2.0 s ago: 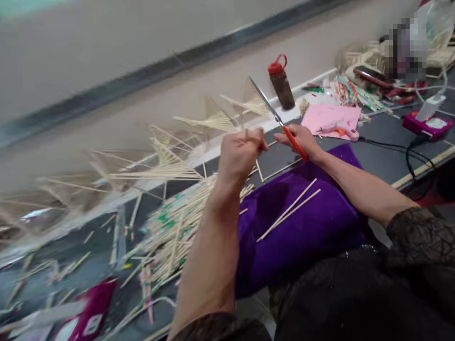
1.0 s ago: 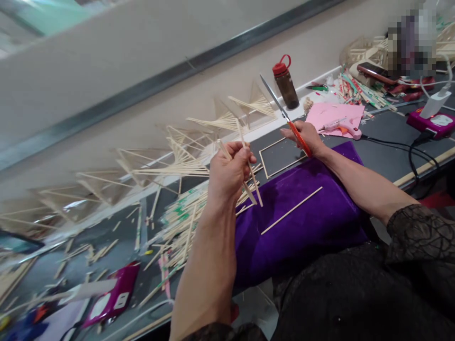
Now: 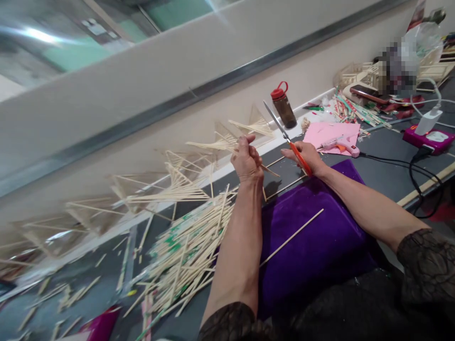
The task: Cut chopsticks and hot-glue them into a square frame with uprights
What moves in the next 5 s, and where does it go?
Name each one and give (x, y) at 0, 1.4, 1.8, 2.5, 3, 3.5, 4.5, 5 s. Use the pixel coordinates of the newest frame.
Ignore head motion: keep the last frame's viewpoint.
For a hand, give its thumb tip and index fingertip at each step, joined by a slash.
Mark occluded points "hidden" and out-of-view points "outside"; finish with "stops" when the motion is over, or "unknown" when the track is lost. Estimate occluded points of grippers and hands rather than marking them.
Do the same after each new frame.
orange-handled scissors: (289, 140) (287, 144) (289, 140) (267, 161) (266, 171) (268, 170) (272, 172) (273, 180)
wooden chopstick: (262, 166) (265, 163) (260, 161) (251, 190) (263, 199) (266, 198) (232, 198) (226, 199)
short chopstick piece: (245, 150) (249, 153) (251, 146) (254, 182) (267, 192) (270, 191) (244, 193) (236, 197)
left hand: (240, 129)/(254, 138) (253, 135)/(268, 156) (265, 134)/(270, 157) (256, 187)/(264, 203) (265, 192)/(268, 198) (270, 195)/(272, 200) (245, 191)/(254, 196) (240, 191)/(250, 199)
right hand: (278, 149)/(294, 156) (275, 152)/(290, 158) (276, 149)/(292, 155) (260, 186)/(268, 177) (260, 194)/(268, 190) (266, 194)/(271, 188) (274, 190)/(279, 176) (278, 196)/(275, 182)

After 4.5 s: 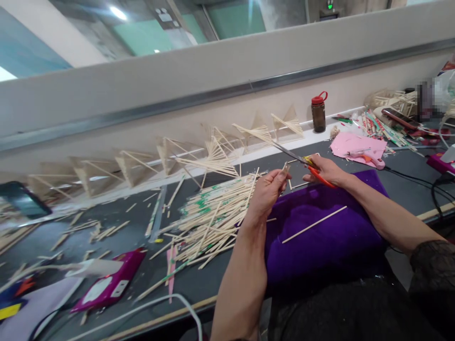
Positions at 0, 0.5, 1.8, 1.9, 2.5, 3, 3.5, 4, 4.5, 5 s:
orange-handled scissors: (306, 164) (304, 171) (297, 175) (297, 176) (297, 175) (299, 177) (299, 176) (301, 174) (316, 159) (305, 178)
wooden chopstick: (284, 172) (279, 172) (271, 177) (270, 177) (276, 178) (277, 177) (277, 179) (279, 176) (247, 168) (272, 213)
short chopstick piece: (286, 173) (280, 174) (274, 177) (274, 177) (278, 180) (279, 181) (279, 181) (281, 178) (245, 166) (266, 177)
left hand: (291, 171)/(290, 179) (288, 169)/(286, 180) (279, 175)/(279, 182) (278, 174)/(279, 182) (285, 177)/(286, 186) (286, 177)/(287, 187) (288, 175)/(288, 185) (284, 178)/(285, 181) (247, 165)/(250, 158) (287, 183)/(282, 184)
right hand: (304, 179)/(310, 169) (305, 186)/(305, 173) (301, 194)/(300, 176) (301, 193)/(301, 176) (300, 194)/(301, 176) (303, 188)/(301, 178) (302, 185)/(302, 179) (305, 184)/(305, 181) (314, 171)/(316, 168) (308, 190)/(309, 185)

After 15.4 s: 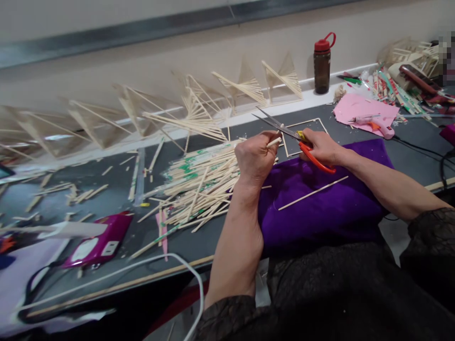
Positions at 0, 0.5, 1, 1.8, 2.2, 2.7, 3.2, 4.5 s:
right hand: (303, 155)/(301, 147) (297, 157)/(301, 144) (299, 157)/(302, 147) (301, 156)/(300, 147) (295, 159)/(299, 144) (295, 162)/(300, 147) (298, 159)/(300, 147) (293, 160)/(298, 146)

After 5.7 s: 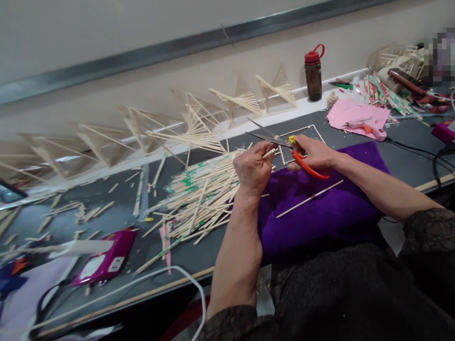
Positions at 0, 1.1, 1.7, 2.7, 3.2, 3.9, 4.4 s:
left hand: (275, 146)/(276, 145) (276, 146)/(279, 149) (275, 146)/(274, 145) (277, 149)/(277, 146) (276, 146)/(276, 147) (275, 146)/(273, 155) (277, 146)/(277, 159)

